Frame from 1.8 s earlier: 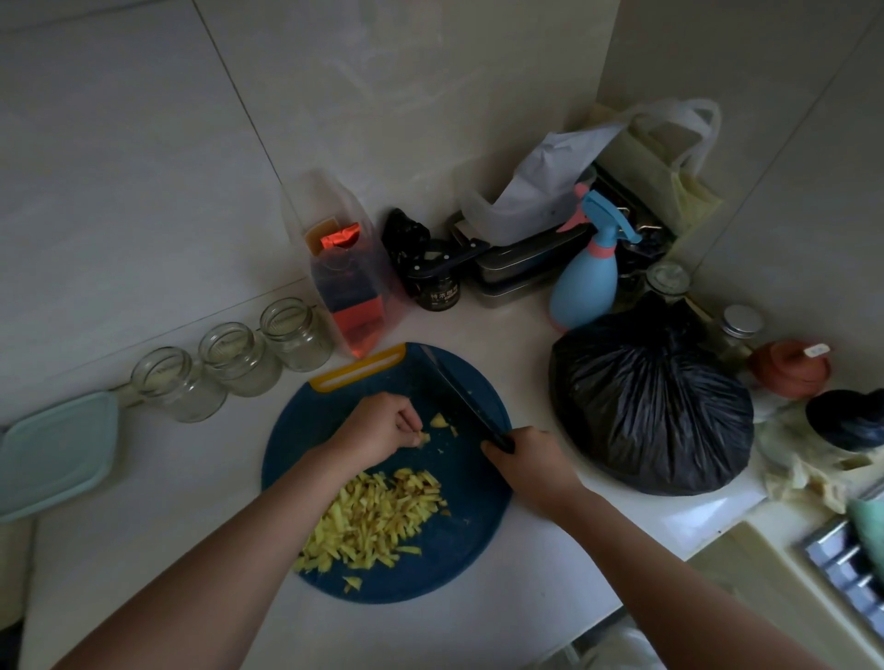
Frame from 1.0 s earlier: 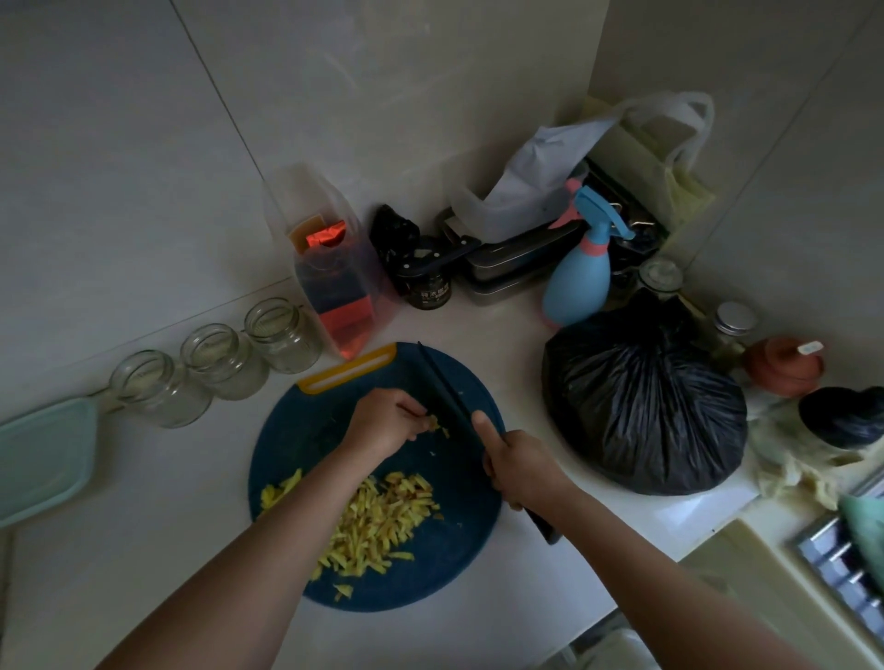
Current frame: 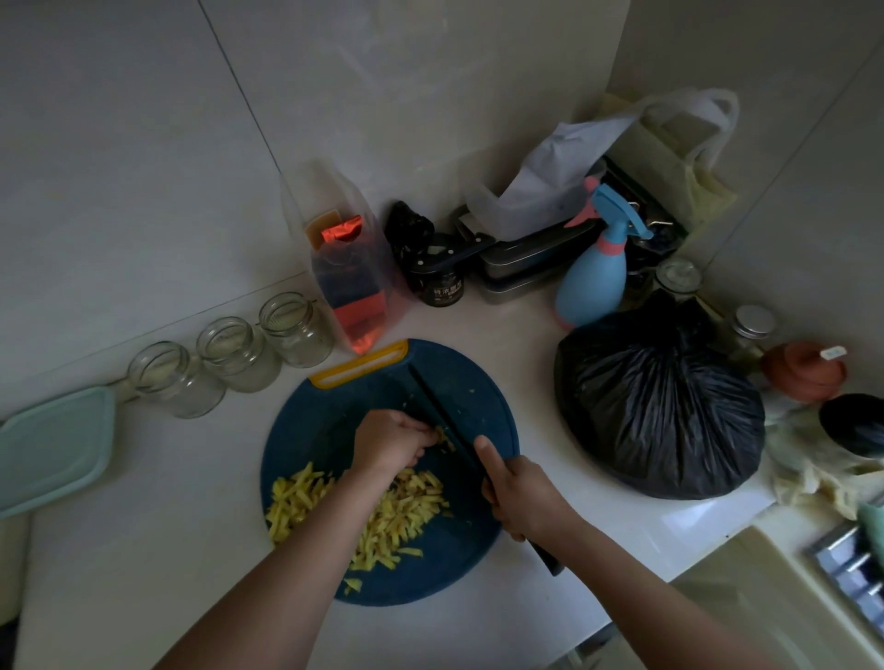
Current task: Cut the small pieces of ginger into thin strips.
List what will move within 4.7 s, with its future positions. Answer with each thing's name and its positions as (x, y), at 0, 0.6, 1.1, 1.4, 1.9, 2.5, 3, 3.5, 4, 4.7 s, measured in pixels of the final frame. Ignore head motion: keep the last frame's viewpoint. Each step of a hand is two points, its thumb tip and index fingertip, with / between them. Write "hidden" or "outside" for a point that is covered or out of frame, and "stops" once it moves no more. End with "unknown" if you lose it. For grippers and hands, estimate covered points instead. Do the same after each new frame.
black kitchen knife: (474, 460) (468, 464) (503, 483) (524, 486) (529, 520) (505, 495) (490, 484) (489, 466) (499, 458) (476, 491)
left hand: (439, 432)/(430, 434) (438, 431)/(429, 432) (438, 429)/(428, 431) (437, 430)/(427, 432) (436, 431)/(428, 431) (441, 431)/(430, 434) (438, 433)/(428, 436) (441, 429)/(419, 411) (443, 429)/(411, 403) (437, 435)/(427, 436)
right hand: (473, 437)/(492, 495) (466, 441)/(488, 501) (499, 459)/(517, 526) (524, 474)/(564, 540) (533, 515)/(580, 577) (500, 470)/(522, 537) (484, 458)/(510, 524) (478, 439)/(509, 498) (488, 428)/(519, 490) (474, 474)/(496, 540)

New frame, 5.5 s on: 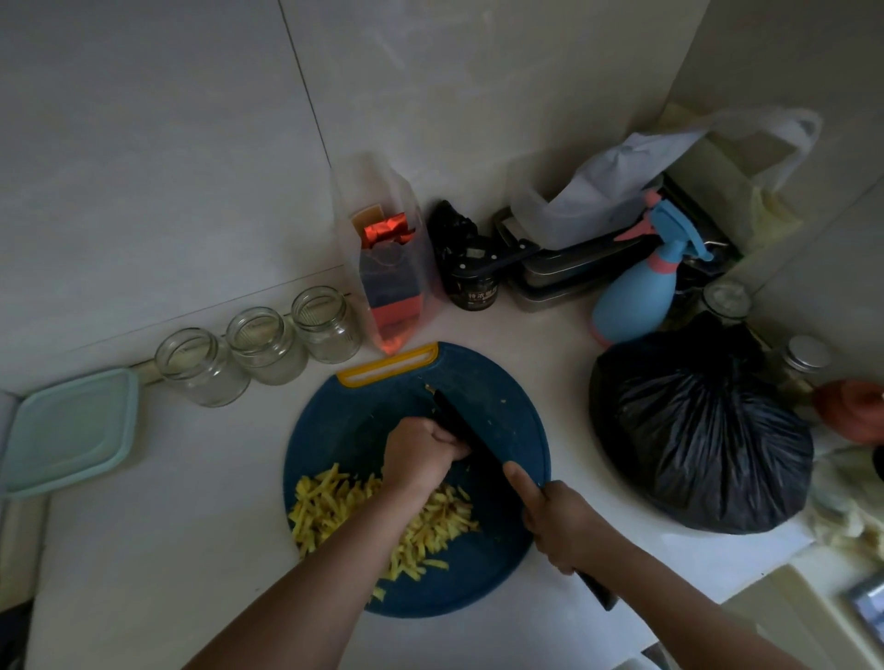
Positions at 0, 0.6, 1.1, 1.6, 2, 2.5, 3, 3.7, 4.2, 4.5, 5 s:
black kitchen knife: (508, 481) (509, 503) (530, 514) (532, 508) (529, 503) (541, 525) (545, 529) (520, 520) (532, 515) (535, 527) (528, 533)
small ginger pieces: (463, 449) (464, 450) (470, 449) (487, 446) stops
left hand: (471, 446)/(458, 449) (458, 451)/(454, 459) (472, 443)/(463, 452) (484, 444)/(477, 446) (481, 442)/(476, 450) (494, 444)/(476, 452) (492, 446)/(475, 450) (458, 443)/(467, 453) (492, 448)/(470, 456) stops
right hand: (497, 465)/(521, 527) (507, 492)/(535, 552) (526, 496)/(541, 560) (527, 499)/(546, 556) (528, 502)/(535, 548) (546, 503)/(556, 575) (541, 500)/(563, 572) (537, 531)/(583, 478) (530, 491)/(537, 557) (533, 514)/(538, 567) (522, 503)/(533, 578)

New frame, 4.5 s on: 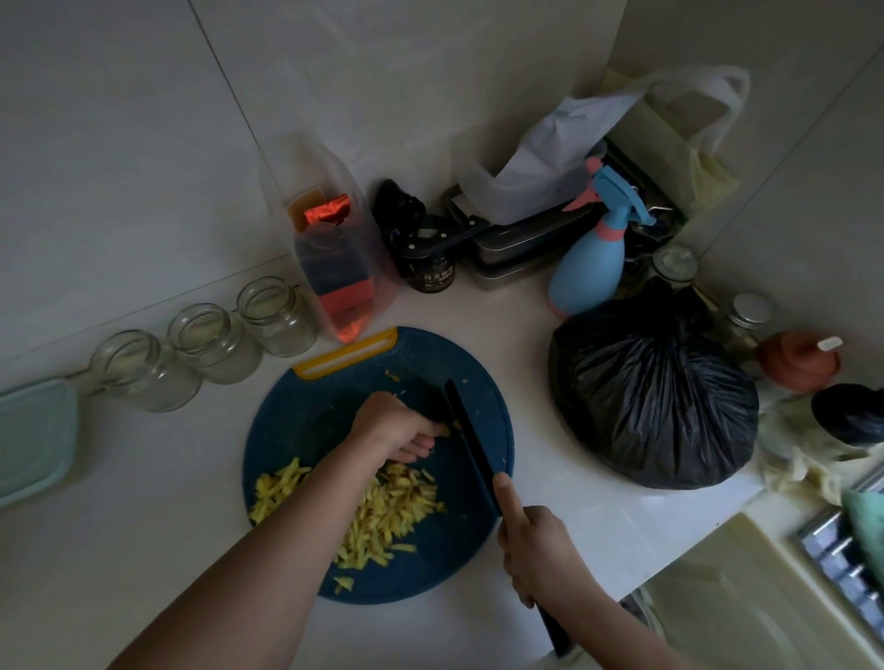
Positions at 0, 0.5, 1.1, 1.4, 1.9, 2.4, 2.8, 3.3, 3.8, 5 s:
black kitchen knife: (497, 501) (489, 509) (472, 489) (485, 501) (483, 506) (478, 511) (467, 489) (498, 516) (516, 501) (452, 459)
left hand: (449, 428)/(431, 438) (451, 431)/(435, 441) (443, 430)/(431, 443) (437, 433)/(429, 442) (440, 433)/(429, 441) (445, 432)/(431, 444) (436, 433)/(429, 444) (440, 432)/(428, 442) (426, 489)/(477, 427) (265, 463)/(241, 434)
right hand: (495, 489)/(502, 539) (482, 479)/(496, 550) (471, 469)/(470, 514) (482, 467)/(501, 537) (483, 470)/(502, 545) (478, 476)/(496, 550) (464, 471)/(460, 512) (496, 468)/(517, 544) (489, 504)/(518, 465) (445, 451)/(475, 473)

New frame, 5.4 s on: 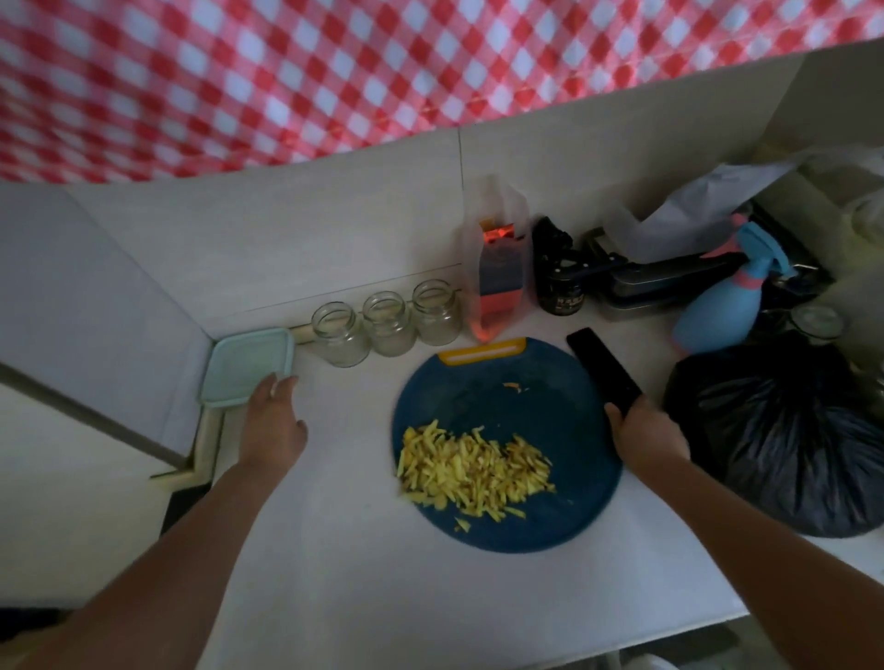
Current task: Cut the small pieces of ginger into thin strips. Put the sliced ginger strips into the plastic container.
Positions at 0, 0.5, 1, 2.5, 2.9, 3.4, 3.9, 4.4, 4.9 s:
black kitchen knife: (628, 398) (598, 382) (573, 407) stops
clear plastic container: (250, 373) (247, 372) (340, 458) (362, 432) (308, 463) (317, 496) (317, 496) (317, 496) (343, 534)
pale green container lid: (247, 365) (247, 364) (314, 452) (264, 417) (236, 430) stops
pile of yellow ginger strips: (470, 471) (470, 471) (470, 471) (470, 471) (470, 471) (470, 471) (470, 471) (472, 466) (464, 503)
left hand: (295, 427)/(287, 385) (255, 405)/(262, 394) (343, 440)/(331, 429) (260, 420)/(253, 429) (291, 446)/(296, 427) (377, 381)/(363, 368) (410, 372)/(396, 385) (346, 404)/(347, 391) (323, 474)/(325, 472)
right hand: (613, 403)/(640, 409) (600, 397)/(622, 390) (306, 490)/(354, 447) (409, 405)/(351, 431) (403, 429)/(399, 443) (583, 445)/(621, 464) (586, 422)/(601, 453) (623, 423)/(613, 418) (623, 410)/(596, 416)

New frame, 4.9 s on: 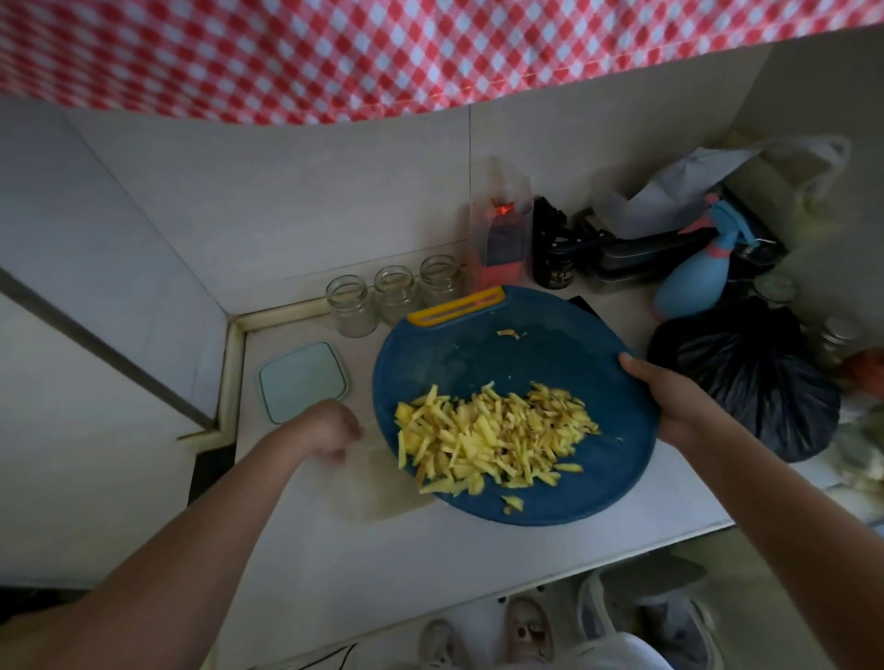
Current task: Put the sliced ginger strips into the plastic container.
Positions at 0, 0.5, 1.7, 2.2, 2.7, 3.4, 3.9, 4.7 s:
round blue cutting board: (515, 403) (404, 366) (366, 354) (357, 339) (351, 338) (352, 341) (323, 331) (287, 313)
pile of yellow ginger strips: (489, 438) (396, 424) (364, 430) (371, 453) (382, 486) stops
left hand: (351, 428)/(350, 428) (285, 363)/(345, 368) (276, 385)/(320, 375) (270, 380)/(316, 367) (263, 382)/(309, 370) (252, 381)/(302, 372) (224, 371)/(276, 361) (195, 355)/(255, 348)
right hand: (619, 360)/(596, 366) (512, 291)/(506, 280) (375, 428)/(392, 410) (375, 476)/(386, 448) (454, 442)/(478, 414) (486, 483)/(476, 478) (429, 442)/(416, 445) (294, 525)/(284, 495)

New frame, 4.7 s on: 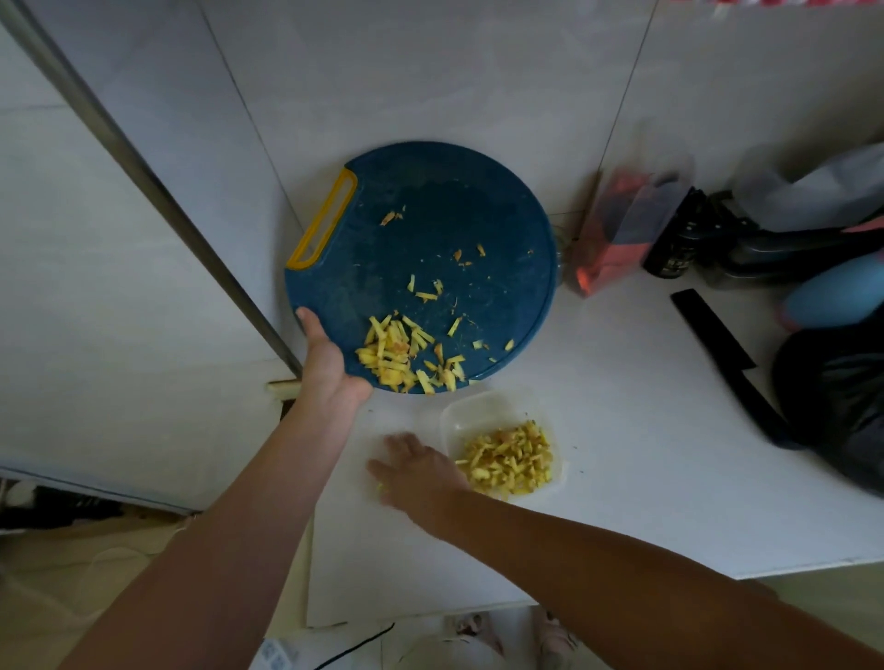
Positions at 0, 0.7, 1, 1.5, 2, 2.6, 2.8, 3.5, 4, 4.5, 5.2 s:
round blue cutting board: (421, 267) (406, 279) (432, 298) (484, 309) (486, 303) (508, 305) (498, 294) (486, 279) (501, 281) (494, 268) (615, 352)
left hand: (311, 299)/(363, 300) (298, 312)/(350, 315) (320, 316)/(363, 321) (386, 329)/(431, 326) (381, 327)/(431, 319) (385, 306)/(433, 306) (381, 298)/(429, 301) (370, 293)/(420, 288) (372, 279)/(425, 281) (361, 272)/(417, 272) (493, 286)/(536, 306)
right hand: (388, 486)/(375, 454) (475, 439)/(463, 438) (506, 393)/(528, 404) (424, 392)/(424, 337) (477, 416)/(475, 414) (502, 258)/(514, 208) (482, 345)/(466, 310) (518, 450)/(498, 399) (499, 334)/(493, 270) (492, 395)/(468, 343) (647, 389)/(635, 371)

